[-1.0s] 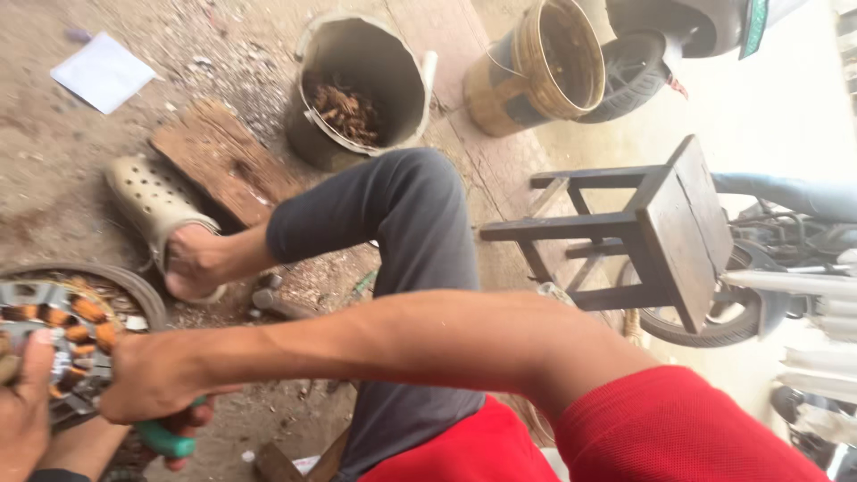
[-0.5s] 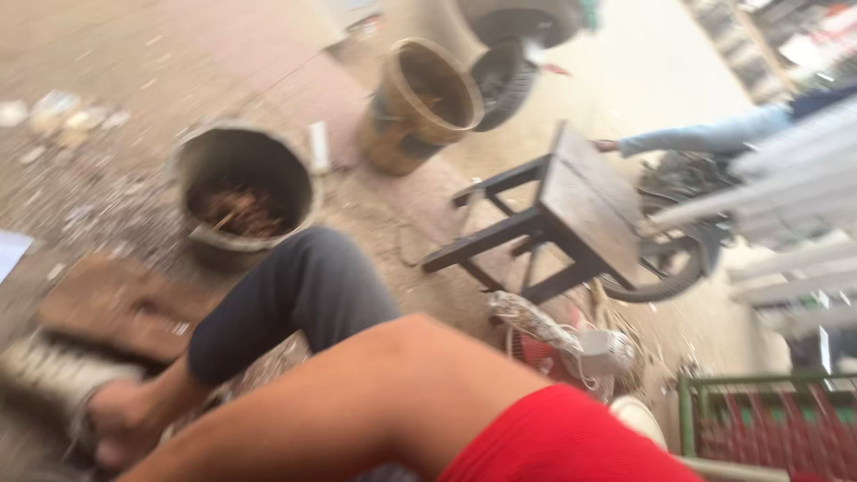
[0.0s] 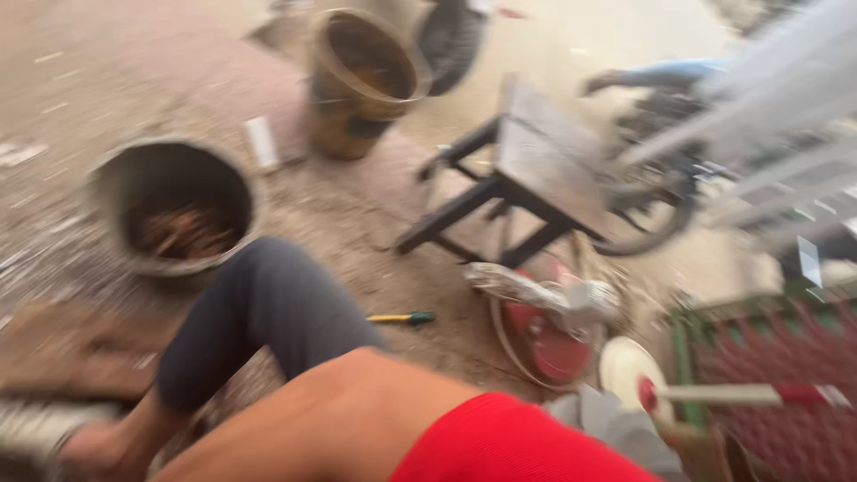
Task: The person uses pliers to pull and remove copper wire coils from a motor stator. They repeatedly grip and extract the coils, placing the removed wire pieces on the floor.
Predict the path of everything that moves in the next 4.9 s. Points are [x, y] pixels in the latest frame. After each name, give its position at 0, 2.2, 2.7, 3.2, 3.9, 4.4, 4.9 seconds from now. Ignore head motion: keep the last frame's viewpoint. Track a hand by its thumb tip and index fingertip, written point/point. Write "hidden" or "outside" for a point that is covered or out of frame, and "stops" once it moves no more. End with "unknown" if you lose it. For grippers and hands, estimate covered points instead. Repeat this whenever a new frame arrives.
green-handled needle-nose pliers: hidden hidden hidden [344, 337] [267, 255] [281, 249] [258, 318]

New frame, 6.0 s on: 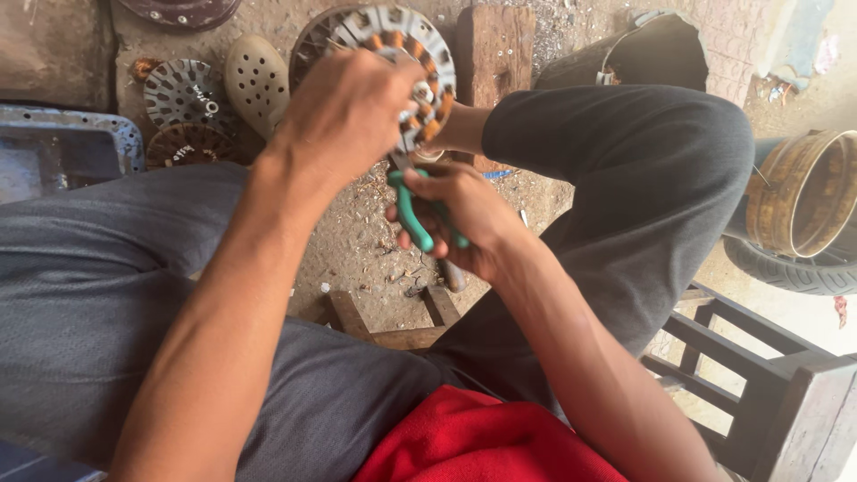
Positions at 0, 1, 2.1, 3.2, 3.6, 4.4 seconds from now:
green-handled needle-nose pliers: [408, 185] [445, 217] [428, 193] [459, 245] [463, 292] [513, 350]
motor stator with shaft and copper windings: [388, 80] [417, 106] [402, 111] [409, 92] [408, 67] [487, 91]
left hand: [384, 80]/[401, 78] [425, 97]/[418, 68] [416, 102]/[419, 80] [400, 56]/[408, 49] outside outside
right hand: [414, 171]/[400, 181] [439, 216]/[435, 171] [459, 212]/[460, 213] [459, 242]/[447, 229] [469, 308]/[443, 262] [542, 366]/[454, 287]

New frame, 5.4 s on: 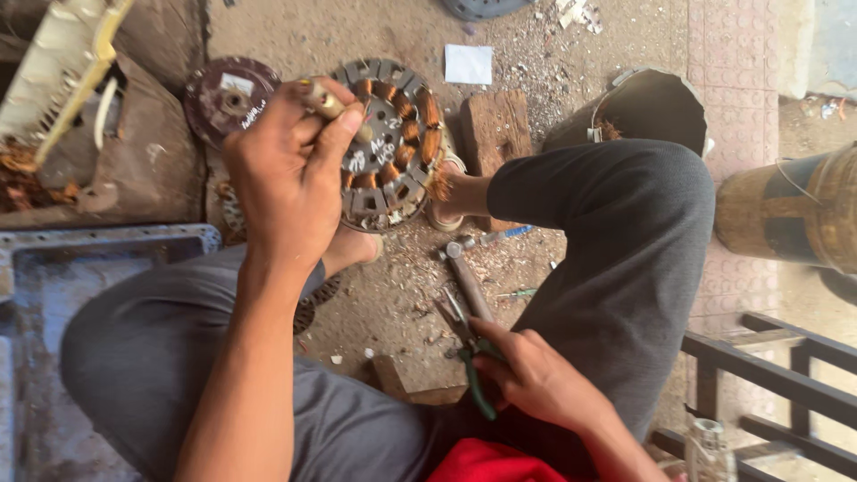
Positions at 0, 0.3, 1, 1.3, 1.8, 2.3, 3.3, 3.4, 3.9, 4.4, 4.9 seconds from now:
green-handled needle-nose pliers: [470, 348] [479, 314] [478, 310] [452, 326] [443, 244] [445, 245] [450, 238] [451, 240] [449, 230] [435, 250] [435, 247]
motor stator with shaft and copper windings: [375, 141] [371, 158] [374, 173] [364, 169] [367, 172] [366, 171] [374, 176] [375, 176] [373, 173] [367, 183] [370, 184]
left hand: [355, 111]/[349, 99] [372, 141]/[368, 130] [411, 158]/[361, 97] [397, 147]/[358, 106] stops
right hand: [480, 361]/[469, 320] [482, 338]/[465, 292] [480, 348]/[459, 313] [468, 365]/[441, 331] [456, 274]/[449, 251] [450, 270]/[447, 241] [453, 246]/[463, 247] [457, 251]/[462, 245] [457, 251]/[461, 240] [441, 261]/[442, 238] [431, 251]/[431, 227]

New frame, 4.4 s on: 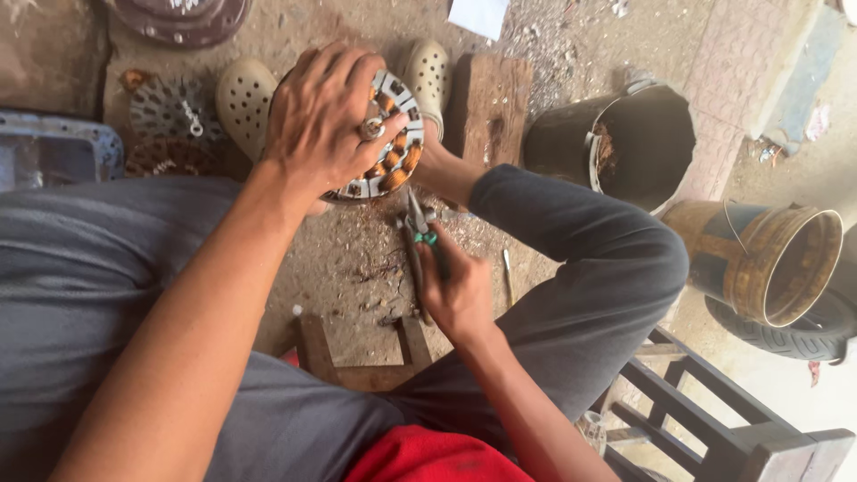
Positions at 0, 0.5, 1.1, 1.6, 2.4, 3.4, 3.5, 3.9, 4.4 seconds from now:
green-handled needle-nose pliers: [422, 233] [423, 229] [424, 226] [413, 236] [422, 225] [494, 195] [552, 212] [488, 134] outside
motor stator with shaft and copper windings: [364, 134] [368, 135] [372, 135] [368, 131] [368, 131] [373, 121] [376, 136] [378, 122] [404, 135]
copper wire coil: [394, 178] [400, 182] [402, 182] [396, 176] [394, 168] [403, 195] [533, 158] [485, 39] outside
left hand: [408, 112]/[374, 55] [412, 112]/[378, 56] [412, 114]/[380, 61] [412, 106]/[378, 51] [414, 109]/[382, 55] [405, 111]/[382, 52] [408, 105]/[384, 56] [413, 119]/[376, 45] [425, 131]/[406, 51]
right hand: [426, 247]/[433, 221] [418, 233]/[424, 205] [405, 243]/[425, 193] [413, 257]/[407, 261] [456, 254]/[441, 248] [512, 222]/[522, 195] [531, 223]/[538, 192] [465, 189]/[448, 145] outside

